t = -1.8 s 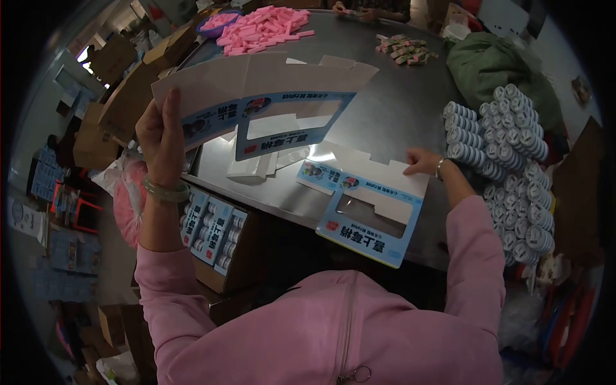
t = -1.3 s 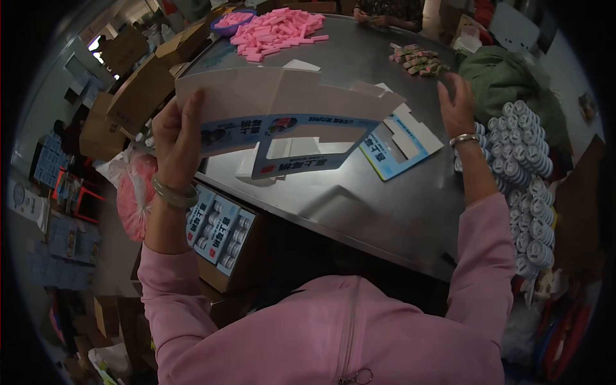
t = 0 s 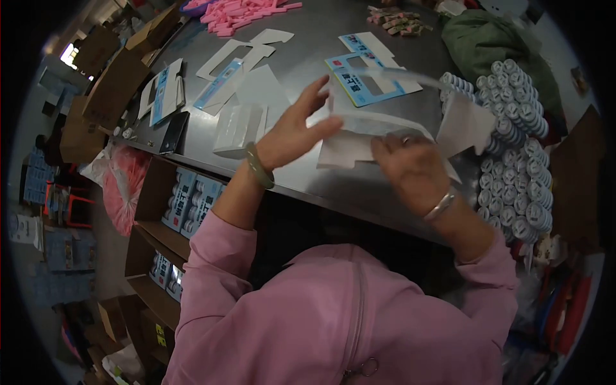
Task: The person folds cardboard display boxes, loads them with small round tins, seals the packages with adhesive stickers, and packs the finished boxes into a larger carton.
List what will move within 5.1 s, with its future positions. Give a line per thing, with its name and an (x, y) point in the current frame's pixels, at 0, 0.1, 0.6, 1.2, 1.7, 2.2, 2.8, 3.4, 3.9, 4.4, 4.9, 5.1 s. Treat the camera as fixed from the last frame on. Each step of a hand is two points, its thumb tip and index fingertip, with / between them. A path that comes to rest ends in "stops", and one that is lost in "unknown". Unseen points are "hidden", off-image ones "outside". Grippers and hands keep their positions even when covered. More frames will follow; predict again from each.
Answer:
blue cardboard display box with window: (399, 125) (385, 150) (367, 162) (367, 168) (360, 159) (365, 165) (377, 172) (372, 185) (363, 126) (372, 147) stops
left hand: (338, 119)/(325, 81) (343, 141)/(326, 109) (365, 223)/(377, 217) (359, 192)/(377, 171) (363, 176)/(366, 149) (344, 171)/(342, 148) (362, 146)/(352, 126) (359, 169)/(351, 149) (319, 165)/(316, 110) (249, 147)/(248, 135) (155, 225)/(163, 213) (141, 255)/(148, 243)
right hand: (390, 159)/(382, 145) (378, 182)/(372, 169) (385, 192)/(383, 184) (415, 177)/(412, 173) (389, 165)/(398, 151) (391, 173)/(405, 154) (408, 163)/(410, 152) (395, 186)/(398, 163) (405, 174)/(408, 166) (407, 179)/(407, 164) (374, 201)/(365, 188) (338, 224)/(325, 215)

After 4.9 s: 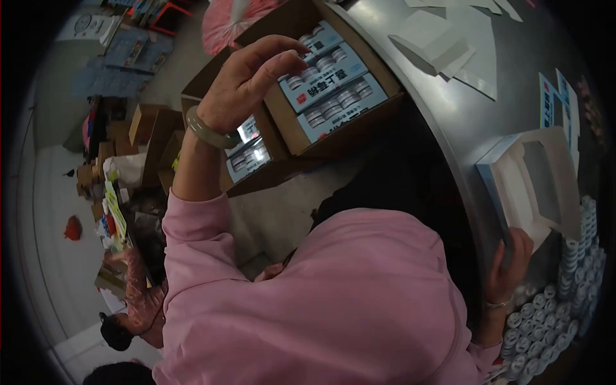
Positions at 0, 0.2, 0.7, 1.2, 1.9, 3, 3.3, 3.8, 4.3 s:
pack of small round tins: (581, 235) (581, 235) (581, 235) (581, 235) (581, 230) (579, 229) (581, 229) (596, 234) (535, 210)
left hand: (287, 55)/(304, 48) (227, 82)/(247, 72) (297, 80)/(310, 68) (486, 130)/(490, 122) (479, 129)/(481, 123) (481, 132)/(483, 124) (481, 132)/(483, 123) (484, 133)/(486, 122) (505, 146)/(513, 135)
right hand: (504, 243)/(512, 228) (463, 226)/(464, 209) (477, 226)/(486, 209) unknown

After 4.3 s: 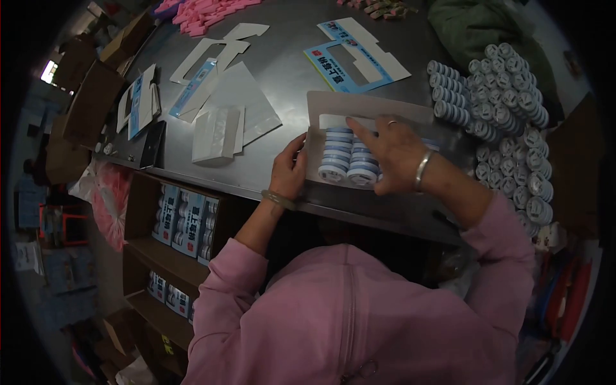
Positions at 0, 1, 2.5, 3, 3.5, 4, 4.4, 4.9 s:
blue cardboard display box with window: (361, 142) (361, 150) (360, 168) stops
left hand: (305, 150)/(306, 133) (319, 148)/(309, 127) (297, 159)/(310, 143) (334, 183)/(355, 156) (337, 189)/(354, 157) (312, 184)/(327, 164) (311, 187)/(328, 166) (310, 189)/(324, 161)
right hand: (380, 181)/(355, 119) (406, 164)/(409, 145) (405, 176)/(406, 156) (379, 201)/(377, 159) (383, 196)/(378, 162) (400, 197)/(393, 177) (398, 202)/(392, 178) (362, 192)/(346, 172)

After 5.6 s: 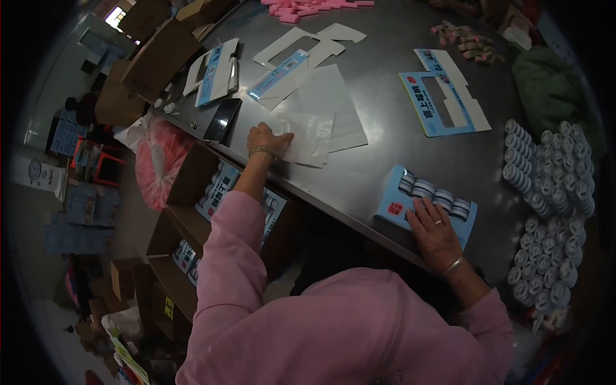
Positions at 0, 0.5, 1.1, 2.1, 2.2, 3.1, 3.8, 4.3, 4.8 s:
blue cardboard display box with window: (426, 205) (434, 224) stops
pack of small round tins: (434, 194) (487, 260) stops
sheet of round stickers: (303, 138) (377, 129) (459, 153) (458, 184) (459, 184) (465, 231) (454, 253) (453, 244) (454, 243)
left hand: (288, 135)/(267, 130) (363, 159)/(357, 161) (419, 142)/(381, 97) (428, 172)/(434, 143) (428, 185)/(438, 150) (456, 196)/(456, 186) (451, 216)/(448, 217) (451, 207)/(450, 206) (451, 198)/(455, 207)
right hand: (422, 229)/(410, 211) (435, 191)/(436, 174) (490, 152)/(484, 145) (495, 194)/(496, 169) (498, 196)/(497, 171) (501, 217)/(507, 204) (470, 234)/(468, 237) (479, 219)/(483, 210) (459, 226)/(465, 215)

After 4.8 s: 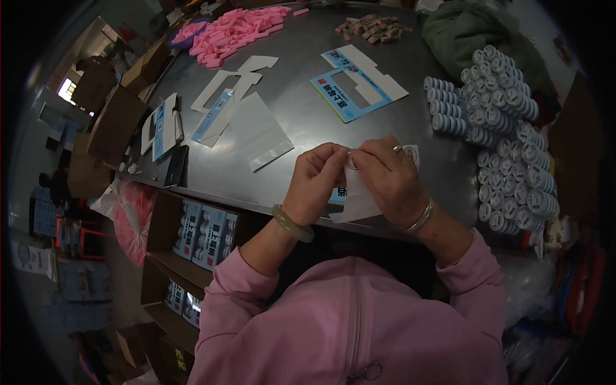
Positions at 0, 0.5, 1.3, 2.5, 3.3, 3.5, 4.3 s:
blue cardboard display box with window: (337, 196) (337, 196) (337, 196) (337, 196) (337, 196) (337, 196) (364, 178)
sheet of round stickers: (368, 188) (365, 185) (360, 191) (363, 190) (314, 139) (248, 135) (256, 161)
round seal sticker: hidden (356, 166) (356, 162) (357, 160) (386, 152) (391, 172) (361, 198)
left hand: (344, 151)/(355, 158) (351, 159)/(356, 160) (347, 150)/(353, 165) (349, 147)/(356, 157) (258, 110)/(265, 116) (202, 122)/(202, 123) (352, 206)/(356, 200)
right hand: (363, 171)/(360, 158) (369, 162)/(366, 157) (365, 167)/(362, 159) (366, 166)/(362, 151) (393, 152)/(397, 146) (385, 191)/(384, 189) (368, 202)/(370, 201)

